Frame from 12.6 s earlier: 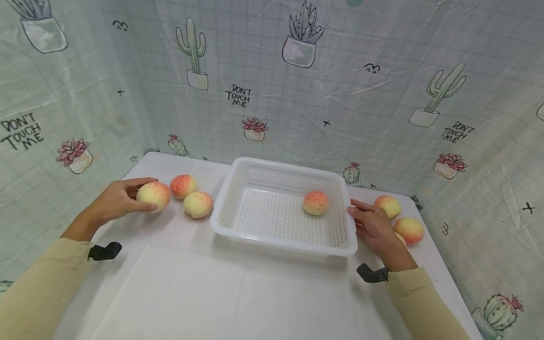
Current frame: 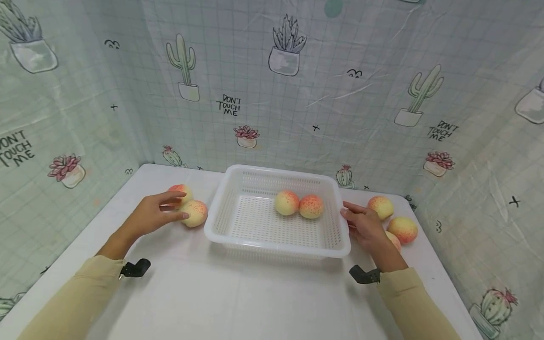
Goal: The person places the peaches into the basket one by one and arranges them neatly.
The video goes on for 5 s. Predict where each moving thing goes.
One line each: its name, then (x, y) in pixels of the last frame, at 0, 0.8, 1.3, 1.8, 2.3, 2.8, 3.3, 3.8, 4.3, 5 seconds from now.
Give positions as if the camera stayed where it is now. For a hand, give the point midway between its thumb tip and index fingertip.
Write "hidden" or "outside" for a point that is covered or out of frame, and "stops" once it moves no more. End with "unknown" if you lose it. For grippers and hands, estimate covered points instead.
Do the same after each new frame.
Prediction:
yellow-pink peach: (193, 213) (194, 212) (196, 211) (196, 210) (195, 212) (193, 206) (188, 201) (190, 197) (194, 192) (204, 190)
left hand: (184, 206) (188, 211) (193, 209) (196, 209) (194, 212) (190, 208) (186, 202) (188, 198) (192, 194) (202, 192)

